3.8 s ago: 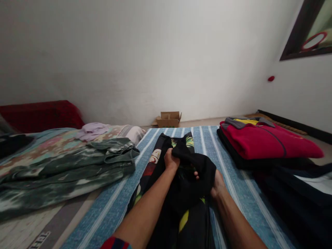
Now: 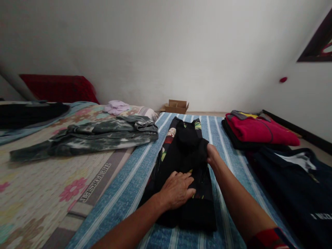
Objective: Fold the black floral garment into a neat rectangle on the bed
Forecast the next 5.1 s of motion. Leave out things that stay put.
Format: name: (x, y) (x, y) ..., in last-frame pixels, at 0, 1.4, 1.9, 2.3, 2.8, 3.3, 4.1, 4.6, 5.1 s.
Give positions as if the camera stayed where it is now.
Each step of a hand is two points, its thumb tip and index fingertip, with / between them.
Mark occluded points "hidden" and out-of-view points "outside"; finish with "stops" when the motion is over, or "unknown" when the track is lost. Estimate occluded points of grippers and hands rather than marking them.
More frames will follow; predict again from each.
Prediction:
left hand: (194, 191)/(195, 184) (190, 189)/(193, 184) (188, 189)/(192, 166) (187, 181)/(195, 173) (186, 181)/(195, 174) (187, 181)/(194, 178) (192, 149)/(188, 148) (191, 148)/(187, 144) unknown

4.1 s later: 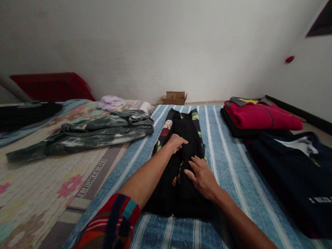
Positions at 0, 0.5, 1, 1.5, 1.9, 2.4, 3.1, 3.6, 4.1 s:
black floral jacket: (180, 151) (179, 151) (179, 153) (179, 150) (180, 151) (180, 149) (177, 154) stops
right hand: (185, 171)/(187, 162) (183, 173)/(186, 161) (181, 174)/(184, 162) (181, 174)/(184, 162) (182, 174)/(185, 162) (182, 180)/(184, 167) (176, 201)/(180, 176) (173, 212)/(174, 184) (176, 209)/(180, 180)

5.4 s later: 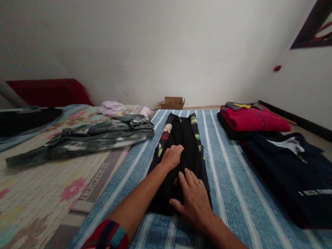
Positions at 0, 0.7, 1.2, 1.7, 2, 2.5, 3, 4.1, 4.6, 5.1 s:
left hand: (180, 152)/(185, 150) (173, 163)/(178, 158) (170, 180)/(176, 173) (166, 178)/(173, 169) (164, 180)/(172, 167) (165, 179)/(172, 169) (160, 170)/(167, 163) (157, 214)/(174, 185) (158, 210)/(170, 183) (162, 198)/(172, 171)
right hand: (173, 200)/(179, 174) (172, 214)/(165, 191) (175, 203)/(164, 190) (172, 197)/(167, 185) (171, 195)/(167, 184) (171, 195)/(167, 183) (180, 188)/(169, 178) (183, 196)/(170, 184) (177, 203)/(170, 189) (178, 191)/(171, 183)

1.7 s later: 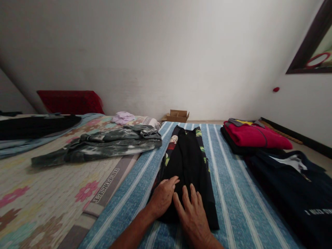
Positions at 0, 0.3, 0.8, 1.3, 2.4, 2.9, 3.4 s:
left hand: (174, 186)/(180, 178) (172, 188)/(179, 176) (173, 186)/(180, 178) (170, 177)/(175, 172) (164, 223)/(182, 193) (166, 218)/(179, 190) (170, 206)/(181, 179)
right hand: (179, 206)/(175, 194) (178, 204)/(175, 192) (178, 204)/(174, 192) (187, 197)/(177, 186) (190, 205)/(178, 192) (185, 212)/(178, 197) (186, 200)/(179, 191)

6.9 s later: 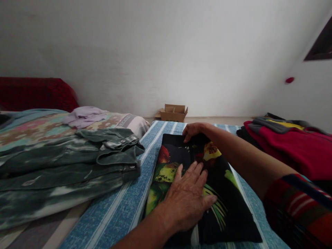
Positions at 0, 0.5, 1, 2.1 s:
left hand: (218, 198)/(210, 174) (216, 194)/(200, 164) (191, 167)/(177, 156) (189, 167)/(180, 157)
right hand: (185, 142)/(184, 139) (188, 153)/(185, 147) (187, 152)/(185, 145) (186, 161)/(186, 149)

